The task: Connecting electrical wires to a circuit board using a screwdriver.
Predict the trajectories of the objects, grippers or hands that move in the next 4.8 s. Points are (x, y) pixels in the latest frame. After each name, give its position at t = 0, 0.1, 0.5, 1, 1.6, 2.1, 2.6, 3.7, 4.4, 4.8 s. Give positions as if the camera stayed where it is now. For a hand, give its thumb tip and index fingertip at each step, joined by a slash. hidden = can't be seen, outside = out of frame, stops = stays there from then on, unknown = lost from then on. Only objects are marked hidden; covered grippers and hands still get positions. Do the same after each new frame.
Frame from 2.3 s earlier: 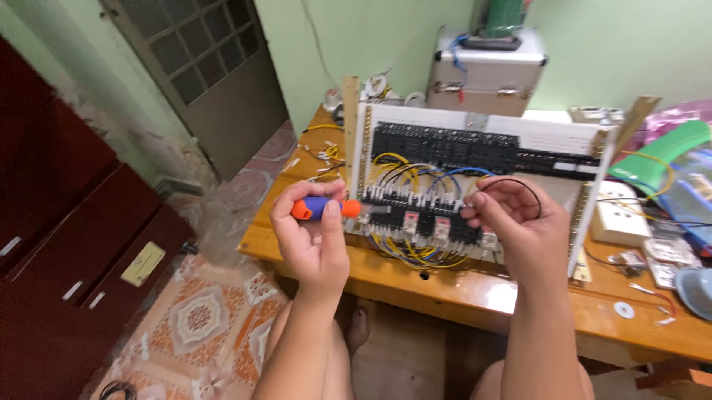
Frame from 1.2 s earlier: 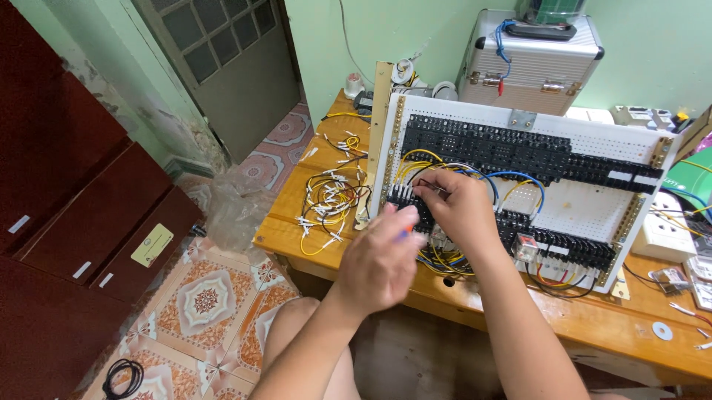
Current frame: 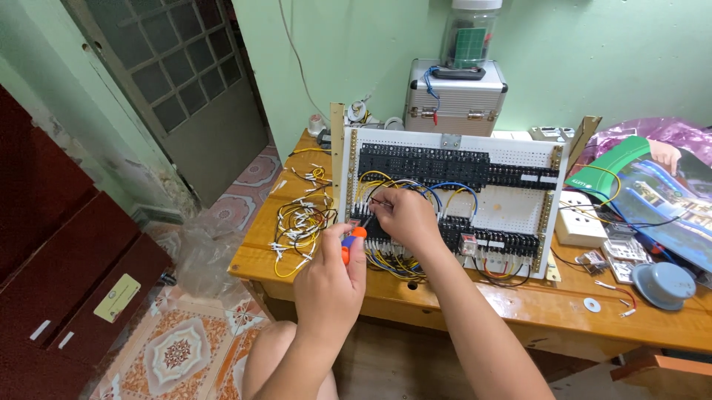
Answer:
orange and blue screwdriver: (355, 238) (359, 240) (356, 239) (354, 236) (368, 238) (356, 238) (366, 228) (389, 244) (400, 243) (415, 254)
black wire with white ends: (380, 187) (379, 188) (379, 188) (379, 186) (379, 187) (381, 186) (401, 188) stops
left hand: (359, 244)/(347, 230) (362, 254)/(352, 221) (354, 257)/(350, 219) (358, 250)/(356, 213) (369, 251)/(376, 221) (366, 241)/(354, 227) (374, 237)/(361, 221) (392, 252)/(383, 236) (397, 255)/(399, 246) (423, 272)/(436, 259)
right hand: (374, 207)/(374, 208) (375, 208)/(374, 208) (375, 207)/(376, 210) (373, 208)/(378, 208) (372, 208)/(381, 214) (373, 207)/(378, 208) (421, 218)/(411, 215) (424, 217)/(420, 204) (425, 214)/(420, 205) (427, 216)/(418, 210)

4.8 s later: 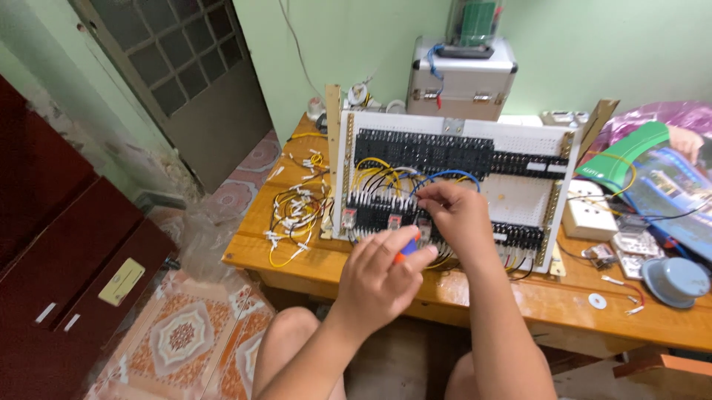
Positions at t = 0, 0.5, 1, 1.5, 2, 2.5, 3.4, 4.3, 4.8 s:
left hand: (417, 263)/(430, 250) (415, 263)/(424, 230) (423, 256)/(423, 235) (411, 267)/(427, 229) (411, 270)/(436, 233) (414, 268)/(434, 235) (422, 263)/(421, 241) (431, 269)/(424, 238) (429, 248)/(415, 226)

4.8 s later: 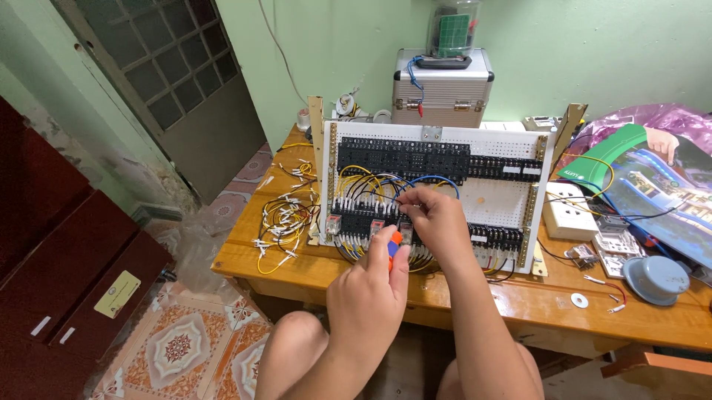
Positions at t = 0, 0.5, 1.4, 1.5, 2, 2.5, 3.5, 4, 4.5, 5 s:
orange and blue screwdriver: (394, 243) (395, 244) (378, 239) (379, 238) (388, 241) (398, 256) (398, 253) (391, 244) (378, 242) (390, 251)
left hand: (406, 252)/(392, 230) (400, 262)/(392, 218) (380, 245)/(378, 234) (382, 245)/(379, 234) (399, 263)/(394, 240) (411, 254)/(399, 236) (410, 251)/(401, 231) (399, 252)/(395, 252) (377, 248)/(375, 246) (394, 251)/(393, 234)

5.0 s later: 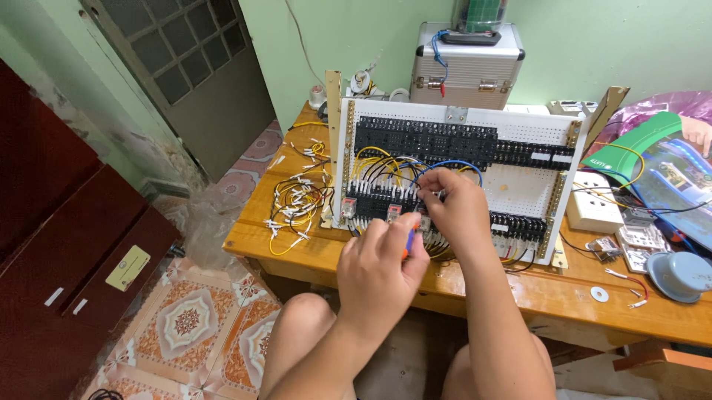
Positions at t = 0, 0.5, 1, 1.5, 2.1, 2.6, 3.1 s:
left hand: (415, 237)/(415, 219) (431, 249)/(409, 212) (422, 243)/(413, 217) (418, 247)/(419, 215) (416, 244)/(425, 211) (427, 236)/(428, 222) (413, 241)/(435, 226)

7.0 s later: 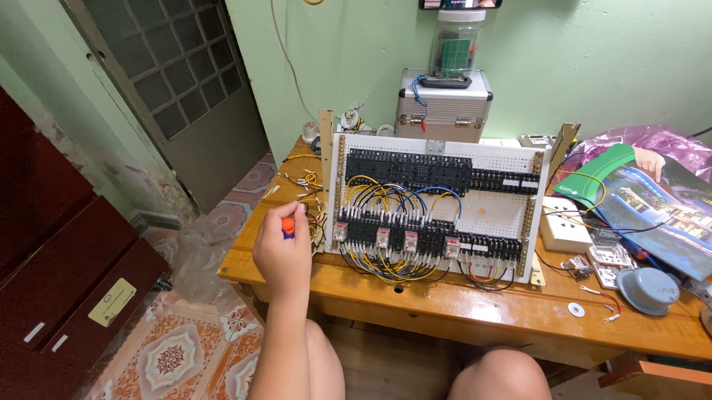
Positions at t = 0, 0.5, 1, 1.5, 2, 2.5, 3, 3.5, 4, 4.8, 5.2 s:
orange and blue screwdriver: (288, 228) (373, 302) (387, 296) (384, 292) (384, 291) (379, 292) (373, 288) (375, 265) (359, 266) (381, 249) (394, 250)
short black wire with white ends: (310, 218) (431, 260) (441, 236) (434, 231) (426, 227) (412, 226) (414, 221) (462, 219) (485, 208) (426, 209) (425, 209)
left hand: (298, 209)/(297, 209) (394, 272)/(384, 278) (409, 256)/(409, 251) (401, 252)/(404, 248) (402, 253)/(403, 252) (397, 249)/(397, 248) (392, 249)/(393, 248) (391, 265)/(394, 230) (378, 279)/(366, 256) (389, 258)/(380, 252) (400, 267)/(405, 262)
right hand: (626, 373)/(618, 340) (472, 294)/(468, 252) (429, 245)/(426, 227) (422, 246)/(414, 225) (439, 225)/(412, 218) (424, 227)/(403, 219) (417, 237)/(406, 228) (436, 235)/(437, 227) (461, 215)/(468, 211) (414, 215)/(412, 206) (413, 215)/(410, 206)

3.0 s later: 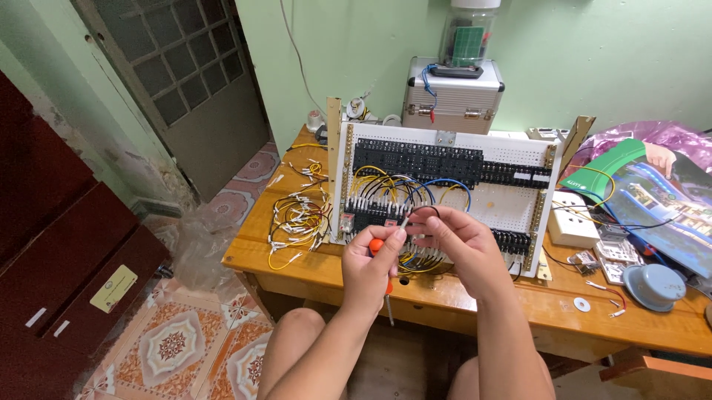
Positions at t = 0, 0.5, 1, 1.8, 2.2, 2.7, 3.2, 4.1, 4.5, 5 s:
orange and blue screwdriver: (384, 272) (388, 249) (376, 248) (395, 233) (407, 235) (413, 238) (430, 252) (411, 232) (402, 241) (398, 242)
short black wire with white ends: (426, 207) (475, 205) (497, 195) (437, 195) (436, 196) (433, 199) (433, 198) (428, 201) stops
left hand: (403, 234)/(404, 233) (405, 249)/(408, 215) (394, 261)/(384, 238) (403, 242)/(394, 236) (413, 252)/(420, 246) (428, 254)/(416, 243) (439, 262)/(427, 225) (414, 264)/(423, 233) (411, 259)/(424, 224) (426, 261)/(422, 217)
right hand: (430, 222)/(418, 213) (448, 221)/(449, 213) (472, 202)/(480, 198) (425, 201)/(422, 193) (423, 201)/(420, 193) (421, 205)/(417, 202) stops

